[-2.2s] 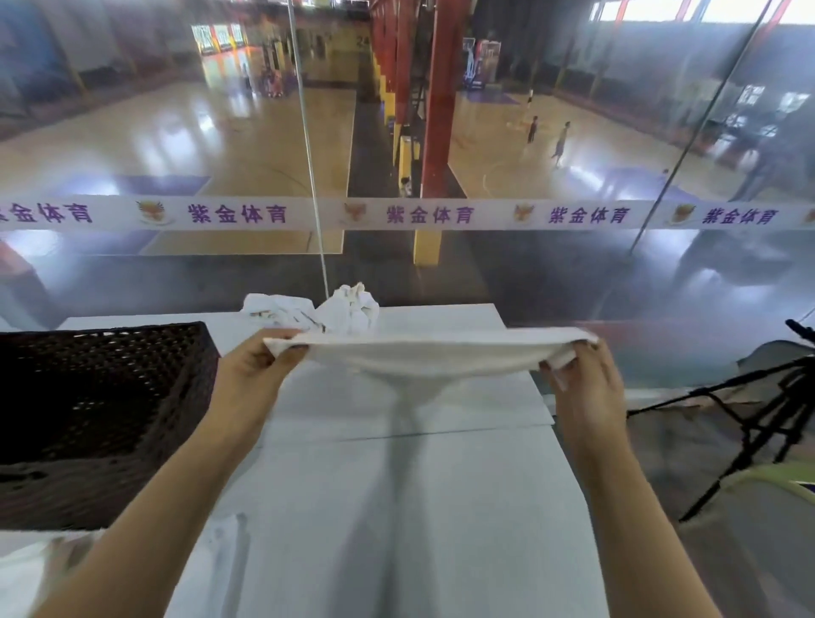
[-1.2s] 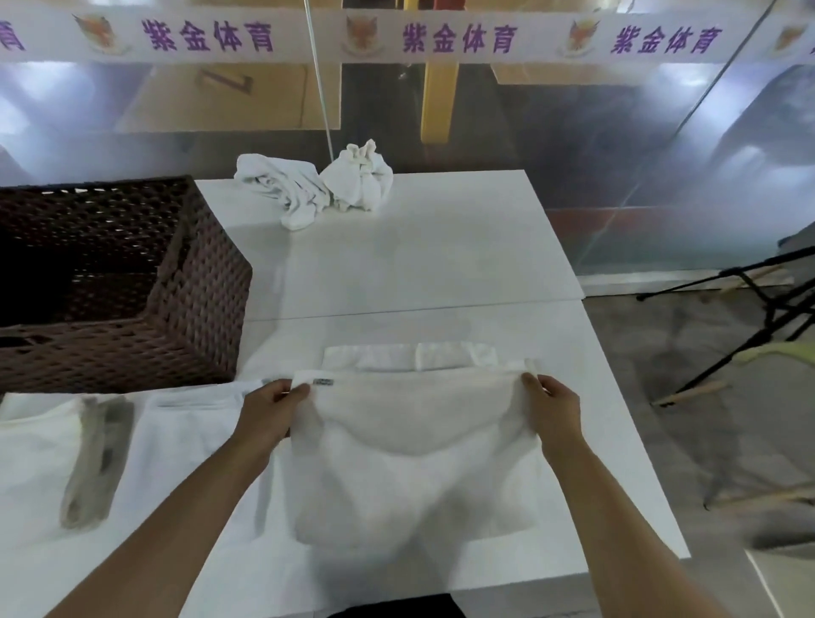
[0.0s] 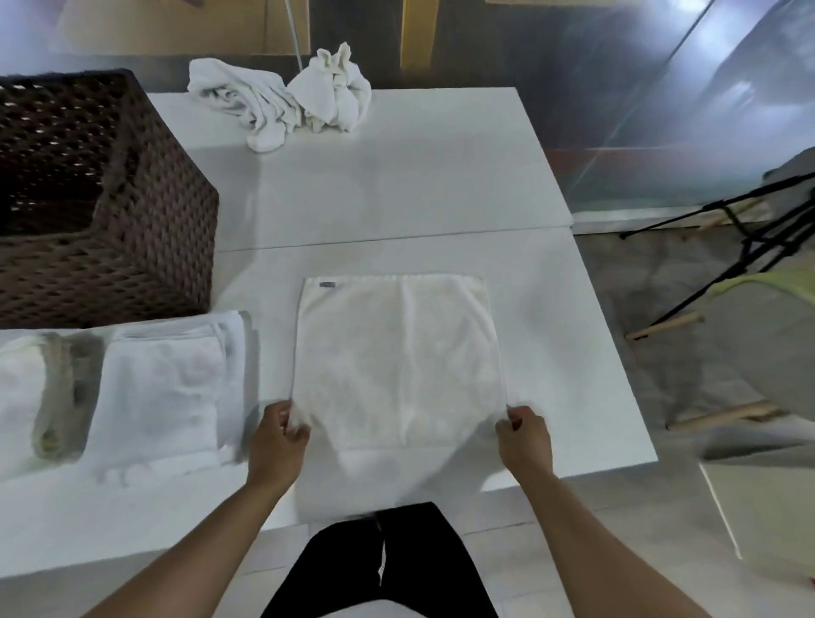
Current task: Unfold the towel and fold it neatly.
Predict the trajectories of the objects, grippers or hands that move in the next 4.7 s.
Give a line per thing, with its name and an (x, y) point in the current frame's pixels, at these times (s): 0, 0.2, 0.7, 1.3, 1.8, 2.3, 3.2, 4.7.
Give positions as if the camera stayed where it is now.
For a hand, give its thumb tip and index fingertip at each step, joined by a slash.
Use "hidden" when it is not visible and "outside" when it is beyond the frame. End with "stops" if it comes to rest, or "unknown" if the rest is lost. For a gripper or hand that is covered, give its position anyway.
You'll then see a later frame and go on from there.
cream white towel: (400, 367) (402, 379) (424, 458) (431, 446) (422, 420) (424, 419) (431, 419) (430, 430)
left hand: (305, 428)/(292, 409) (302, 450)/(295, 442) (316, 565)/(314, 573) (299, 459)/(300, 454) (352, 427)/(323, 395) (427, 463)/(420, 433) (390, 524)/(422, 471) (389, 425)/(373, 418)
right hand: (503, 426)/(505, 419) (513, 454)/(512, 466) (542, 523)/(547, 521) (558, 397)/(550, 396) (493, 382)/(507, 358) (466, 424)/(464, 401) (469, 470)/(460, 455) (461, 400)/(469, 404)

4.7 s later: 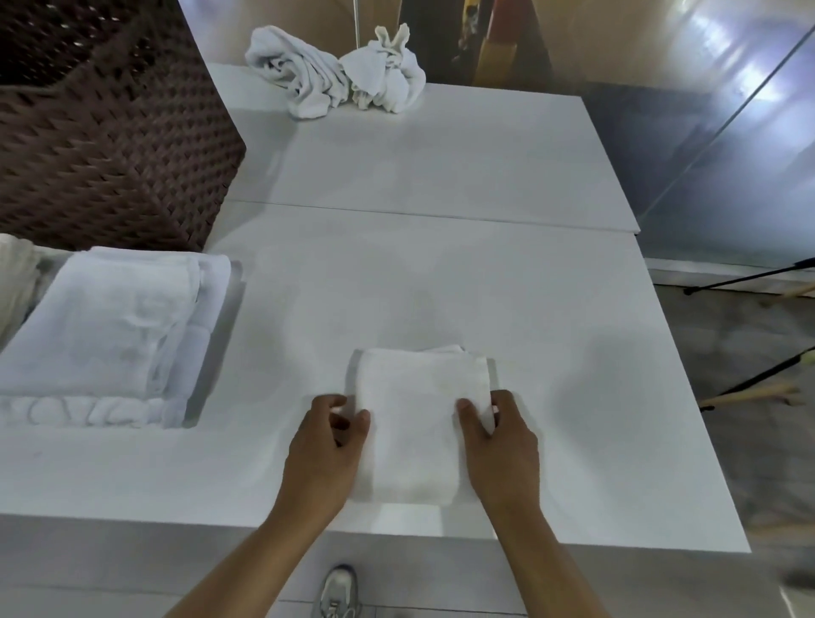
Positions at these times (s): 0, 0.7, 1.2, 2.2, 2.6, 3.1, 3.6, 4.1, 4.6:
cream white towel: (418, 423) (382, 500) (55, 465) outside outside outside stops
left hand: (367, 410)/(350, 400) (280, 543)/(282, 529) outside outside outside outside outside outside (127, 178)/(146, 144)
right hand: (469, 398)/(478, 408) (428, 521)/(425, 522) outside outside outside outside outside outside/(22, 145) (277, 207)/(295, 147)

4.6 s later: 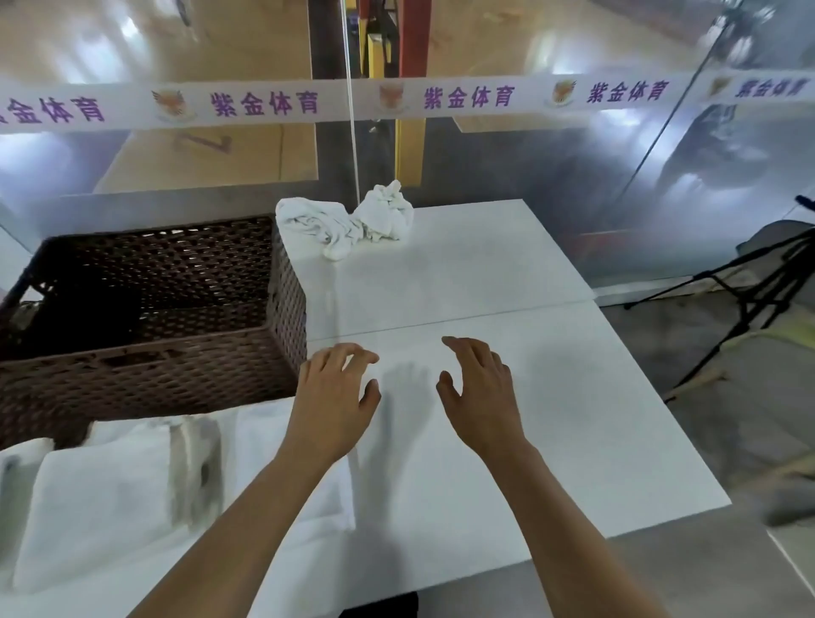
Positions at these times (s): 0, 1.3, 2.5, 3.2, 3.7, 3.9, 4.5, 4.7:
white towel with gray tag: (383, 213) (383, 213) (436, 301) (479, 280) (480, 255) (483, 264) (531, 253) (515, 238)
left hand: (368, 383)/(372, 361) (409, 316)/(390, 301) (437, 338)/(422, 301) (445, 248)/(459, 230) (501, 154)/(517, 163) (544, 183)/(530, 148) (400, 217)/(402, 225) (391, 161)/(395, 156)
right hand: (448, 378)/(447, 342) (398, 249)/(389, 214) (450, 321)/(442, 318) (550, 205)/(555, 221) (635, 121)/(608, 109) (666, 67)/(648, 53) (731, 23)/(711, 31) (686, 34)/(679, 30)

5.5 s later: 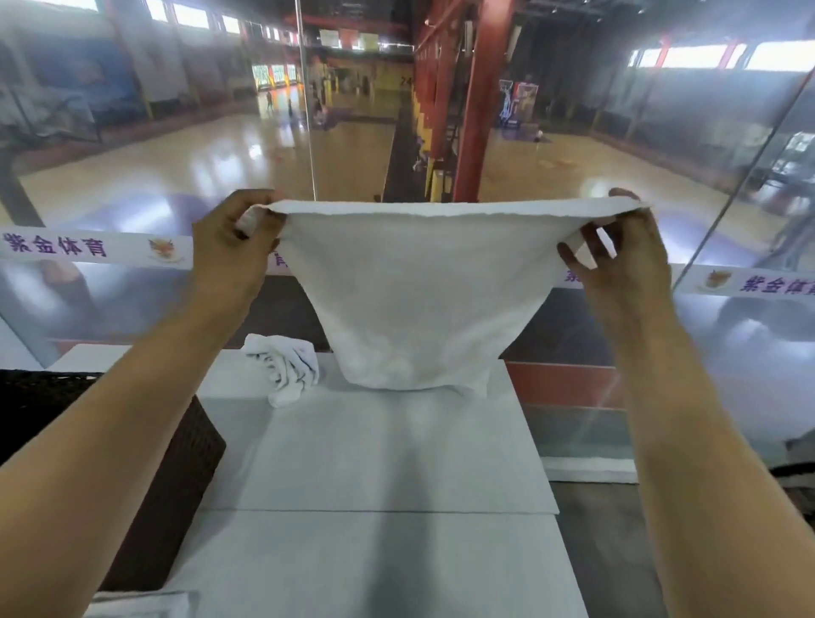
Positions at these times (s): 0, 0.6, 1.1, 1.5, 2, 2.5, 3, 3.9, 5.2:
white towel with gray tag: (427, 287) (356, 617) outside outside outside outside outside outside outside
left hand: (279, 212)/(285, 204) outside outside outside (274, 528)/(271, 543) (289, 520)/(284, 519) outside outside outside
right hand: (604, 216)/(601, 198) (580, 613)/(565, 593) outside outside (497, 538)/(488, 551) (487, 539)/(484, 540) outside outside outside

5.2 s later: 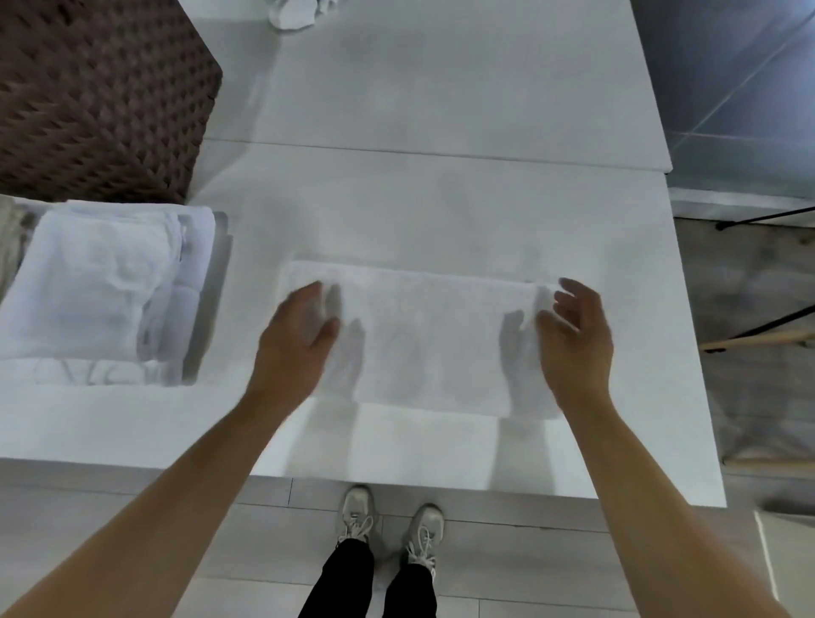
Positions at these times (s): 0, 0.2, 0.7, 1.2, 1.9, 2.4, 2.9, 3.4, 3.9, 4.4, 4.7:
white towel with gray tag: (427, 339) (427, 337) (427, 354) (434, 350) (422, 407) (415, 403) (419, 403) (417, 498) (251, 438) (50, 296) (61, 262)
left hand: (334, 320)/(320, 287) (421, 403)/(431, 370) (402, 389)/(399, 358) (400, 538)/(410, 464) (355, 425)/(361, 449) (360, 357)/(343, 340) (360, 408)/(336, 395) (349, 501)/(336, 485) (123, 475)/(115, 454) outside outside
right hand: (545, 315)/(560, 281) (498, 341)/(493, 309) (484, 432)/(480, 414) (469, 442)/(473, 422) (484, 513)/(478, 471) (475, 371)/(474, 386) (472, 388)/(494, 382) (454, 485)/(462, 499) (290, 414)/(302, 406) (75, 288)/(89, 289) (74, 258)/(107, 256)

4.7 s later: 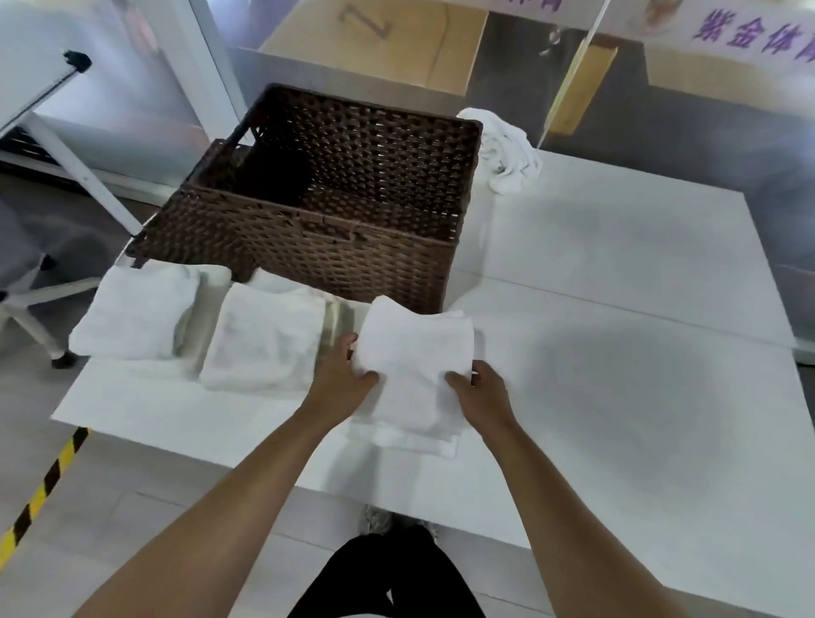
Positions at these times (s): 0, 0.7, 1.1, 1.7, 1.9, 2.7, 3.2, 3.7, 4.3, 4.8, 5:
white towel with blue tag: (504, 149) (504, 149) (504, 149) (504, 149) (504, 149) (518, 168) (548, 244) (600, 234) (625, 326) (632, 376) (660, 357)
left hand: (376, 375)/(359, 342) (392, 389)/(401, 359) (460, 338)/(473, 312) (520, 263)/(524, 245) (510, 270)/(513, 249) (506, 302)/(503, 265) (508, 314)/(501, 282) (581, 295)/(567, 254) (659, 268)/(632, 274) (678, 230)/(645, 248) (698, 202)/(678, 220)
right hand: (450, 372)/(456, 370) (445, 376)/(451, 348) (522, 343)/(531, 310) (573, 258)/(572, 236) (557, 223)/(553, 205) (526, 217)/(524, 211) (557, 308)/(555, 304) (597, 274)/(616, 287) (646, 316)/(643, 300) (753, 421)/(746, 433) outside/(814, 404)

